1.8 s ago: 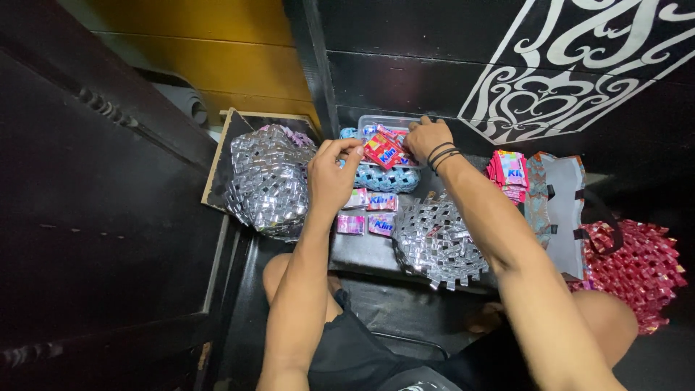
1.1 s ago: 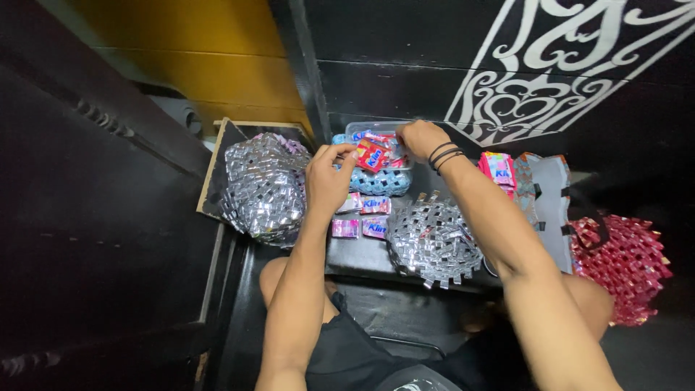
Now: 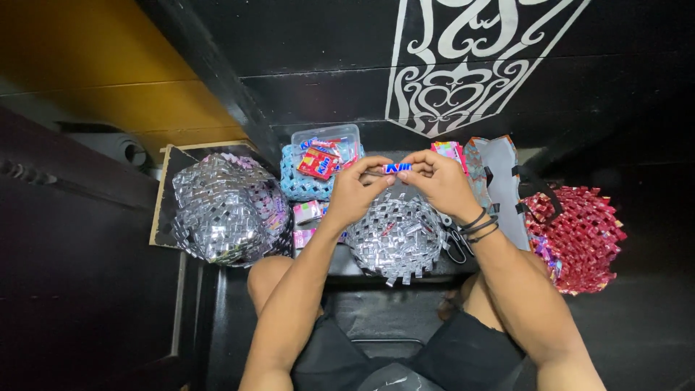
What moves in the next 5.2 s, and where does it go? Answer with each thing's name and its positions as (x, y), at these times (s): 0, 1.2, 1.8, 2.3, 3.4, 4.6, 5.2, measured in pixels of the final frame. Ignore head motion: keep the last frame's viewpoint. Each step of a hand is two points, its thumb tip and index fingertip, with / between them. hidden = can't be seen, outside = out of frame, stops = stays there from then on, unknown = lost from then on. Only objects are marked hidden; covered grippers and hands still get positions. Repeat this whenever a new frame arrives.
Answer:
left hand: (395, 180)/(389, 159) (390, 183)/(388, 174) (383, 175)/(385, 168) (380, 165)/(376, 163) (386, 165)/(380, 160) (396, 174)/(390, 175) (394, 170)/(392, 167)
right hand: (400, 175)/(403, 160) (402, 162)/(402, 173) (395, 159)/(399, 162) (388, 170)/(391, 166) (389, 168)/(389, 164) (394, 168)/(394, 168) (408, 157)/(407, 165)

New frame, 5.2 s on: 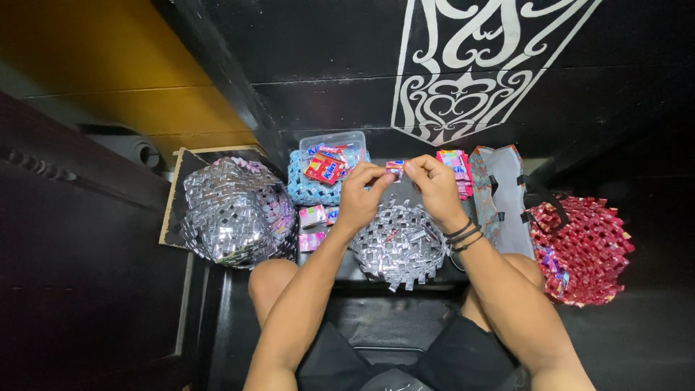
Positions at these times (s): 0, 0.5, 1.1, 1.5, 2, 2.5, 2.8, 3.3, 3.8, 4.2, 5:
small red and silver sachet strip: (395, 168) (392, 173) (395, 170) (392, 166) (392, 162) (389, 161) (398, 159) (389, 179) (389, 181) (394, 170) (406, 177)
left hand: (393, 176)/(391, 174) (386, 171)/(386, 183) (392, 173)/(388, 186) (382, 168)/(382, 180) (387, 171)/(385, 177) (388, 175)/(385, 176) (380, 170)/(377, 171) (381, 174)/(388, 167) (381, 183)/(386, 172) (382, 176)/(385, 169) (397, 185)/(396, 170)
right hand: (407, 163)/(406, 172) (400, 166)/(399, 172) (401, 171)/(403, 177) (392, 177)/(398, 179) (395, 172)/(397, 175) (391, 176)/(397, 171) (400, 170)/(405, 170) (392, 183)/(390, 176) (384, 194)/(385, 180) (401, 172)/(404, 167) (413, 171)/(408, 164)

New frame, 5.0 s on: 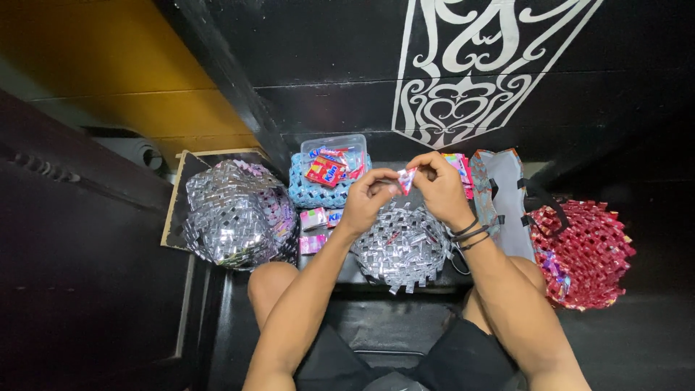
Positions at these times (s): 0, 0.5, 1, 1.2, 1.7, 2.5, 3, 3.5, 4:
small red and silver sachet strip: (406, 179) (404, 177) (400, 175) (400, 175) (398, 184) (388, 181) (389, 180) (394, 185) (387, 175)
left hand: (398, 187)/(397, 172) (404, 195)/(394, 174) (402, 190)/(391, 171) (403, 189)/(390, 172) (398, 195)/(390, 186) (388, 184)/(378, 186) (385, 182)/(379, 179) (394, 197)/(390, 184) (386, 174)/(377, 182)
right hand: (414, 173)/(408, 166) (412, 174)/(404, 163) (407, 172)/(405, 168) (407, 173)/(401, 168) (400, 182)/(398, 178) (395, 185)/(401, 185) (396, 185)/(403, 187) (401, 186)/(404, 178) (390, 183)/(398, 183)

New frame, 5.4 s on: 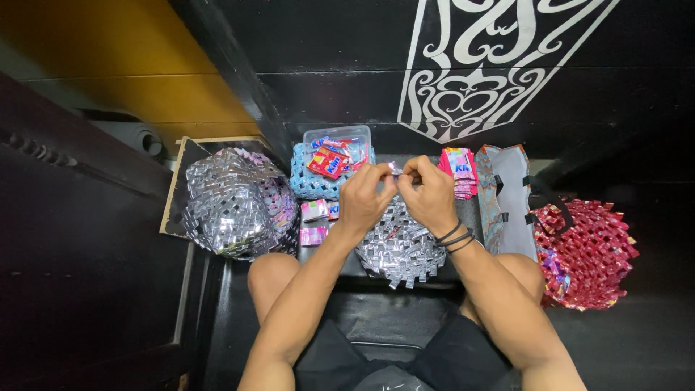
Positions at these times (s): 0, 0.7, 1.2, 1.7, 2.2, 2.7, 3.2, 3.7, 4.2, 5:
left hand: (387, 175)/(390, 175) (393, 176)/(388, 176) (379, 170)/(380, 167) (392, 176)/(392, 174) (389, 170)/(390, 164) (388, 172)/(382, 169) (394, 173)/(388, 161) (376, 168)/(377, 164) (394, 171)/(390, 164) (403, 186)/(396, 177)
right hand: (404, 174)/(406, 175) (406, 177)/(410, 174) (405, 169)/(413, 154) (401, 171)/(405, 177) (404, 168)/(402, 174) (404, 168)/(401, 171) (404, 167)/(403, 175) (395, 177)/(395, 181) (398, 171)/(397, 171) (411, 163)/(407, 175)

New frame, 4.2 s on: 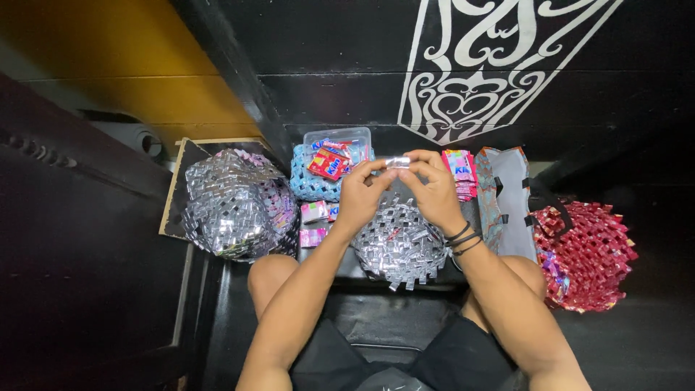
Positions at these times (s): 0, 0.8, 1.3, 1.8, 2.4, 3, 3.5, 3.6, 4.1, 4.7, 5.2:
left hand: (396, 172)/(391, 165) (404, 187)/(398, 178) (390, 171)/(387, 159) (398, 178)/(395, 172) (396, 178)/(392, 173) (397, 181)/(392, 170) (395, 176)/(393, 178) stops
right hand: (400, 171)/(399, 172) (413, 164)/(409, 175) (395, 181)/(397, 169) (404, 173)/(405, 172) (401, 173)/(404, 176) (403, 171)/(405, 171) (398, 177)/(402, 174) stops

